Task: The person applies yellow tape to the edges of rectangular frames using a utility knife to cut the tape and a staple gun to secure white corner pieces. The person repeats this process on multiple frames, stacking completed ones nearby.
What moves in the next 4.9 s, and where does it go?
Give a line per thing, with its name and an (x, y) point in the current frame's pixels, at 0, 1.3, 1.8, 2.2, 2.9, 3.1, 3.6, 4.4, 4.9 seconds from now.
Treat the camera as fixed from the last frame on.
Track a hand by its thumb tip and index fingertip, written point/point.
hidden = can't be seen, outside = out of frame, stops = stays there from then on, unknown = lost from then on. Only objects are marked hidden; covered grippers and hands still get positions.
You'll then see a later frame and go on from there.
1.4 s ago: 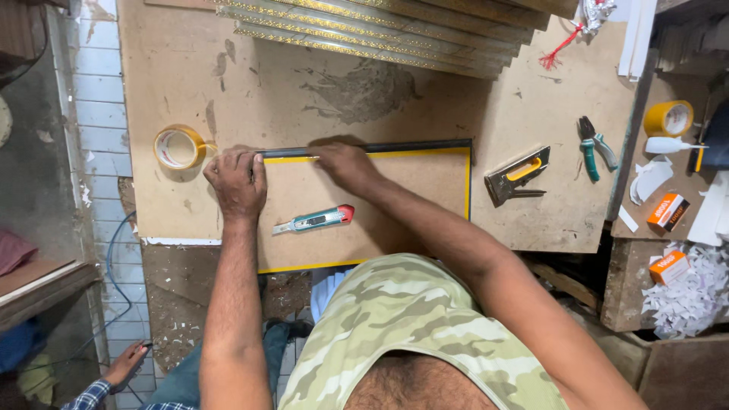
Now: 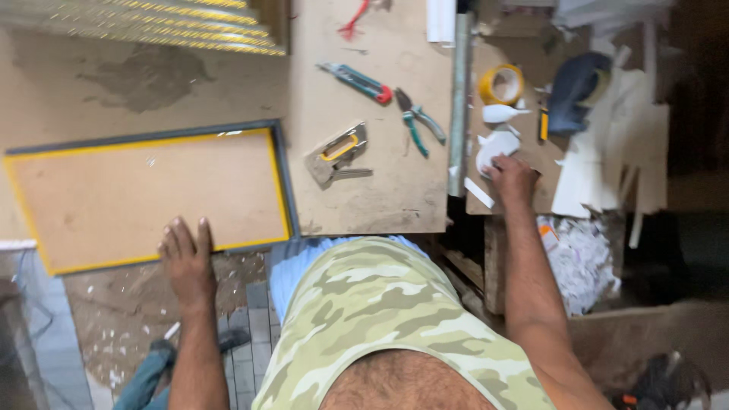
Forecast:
rectangular frame with yellow taped edges: (150, 196) (28, 140) (10, 122) (4, 166) (124, 214) (131, 214) (122, 219) (137, 219) (163, 204)
metal staple gun with yellow handle: (338, 156) (338, 156) (338, 156) (338, 156) (338, 156) (338, 156) (336, 157) (305, 177) (337, 163)
white paper corner piece: (497, 150) (224, 82) (215, 73) (231, 116) (270, 173) (278, 171) (278, 167) (272, 164) (278, 167)
left hand: (197, 249)/(201, 220) (196, 89)/(169, 63) (189, 82)/(175, 60) (210, 131)/(198, 106) (191, 237)/(192, 206) (233, 238)/(218, 188) (267, 189)/(259, 173) (265, 187)/(254, 171) (111, 273)/(63, 283)
right hand: (485, 170)/(493, 161) (251, 92)/(258, 81) (238, 83)/(252, 72) (217, 128)/(229, 109) (273, 185)/(268, 180) (282, 180)/(274, 178) (317, 192)/(316, 155) (285, 190)/(302, 184) (314, 181)/(334, 160)

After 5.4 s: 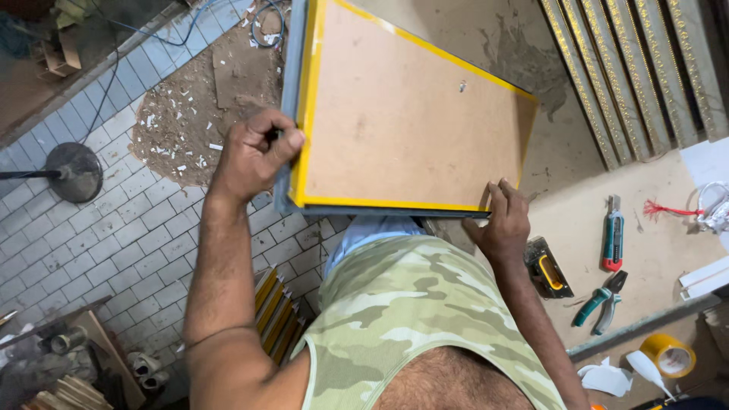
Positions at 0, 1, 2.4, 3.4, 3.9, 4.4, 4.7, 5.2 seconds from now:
rectangular frame with yellow taped edges: (404, 120) (558, 255) (622, 271) outside (613, 358) (478, 277) (444, 164) (423, 143)
white paper corner piece: hidden hidden hidden outside outside (538, 399) (498, 271) (498, 254)
left hand: (303, 138)/(294, 136) outside/(612, 366) (577, 294)/(622, 283) outside outside (376, 360)/(413, 327) (435, 268)/(468, 257) (490, 263)/(498, 247)
right hand: (466, 216)/(491, 184) (591, 355)/(588, 276) (655, 385)/(660, 380) (664, 281)/(720, 278) outside/(665, 400) outside/(551, 385) (500, 286)/(500, 279) (500, 270)/(497, 257)

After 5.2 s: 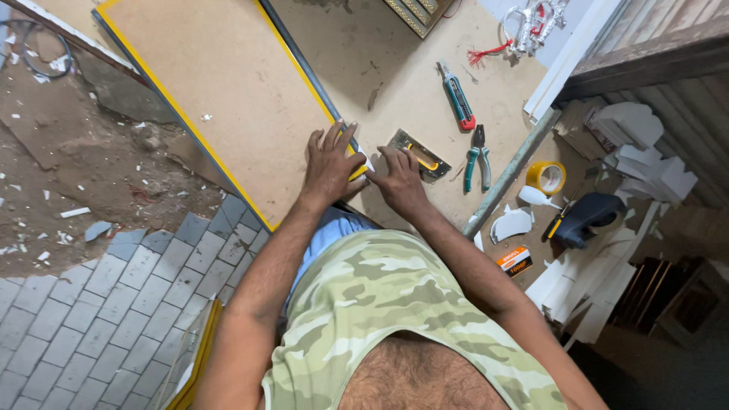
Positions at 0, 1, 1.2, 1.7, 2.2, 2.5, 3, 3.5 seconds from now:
rectangular frame with yellow taped edges: (228, 91) (247, 112) (245, 114) (244, 107) (233, 101) (226, 95) (268, 58) (281, 20)
metal staple gun with yellow handle: (418, 157) (380, 179) (379, 179) (389, 181) (434, 182) stops
left hand: (366, 179)/(363, 161) (360, 181)/(358, 165) (359, 179)/(357, 164) (356, 183)/(344, 135) (220, 147)/(178, 126) (246, 119)/(225, 126) (303, 83)/(287, 80) (412, 139)/(415, 118)
right hand: (379, 181)/(369, 171) (380, 189)/(392, 182) (375, 189)/(390, 184) (377, 186)/(400, 183) (352, 192)/(338, 169) (377, 171)/(373, 143) (501, 222)/(517, 214) (504, 224)/(509, 221)

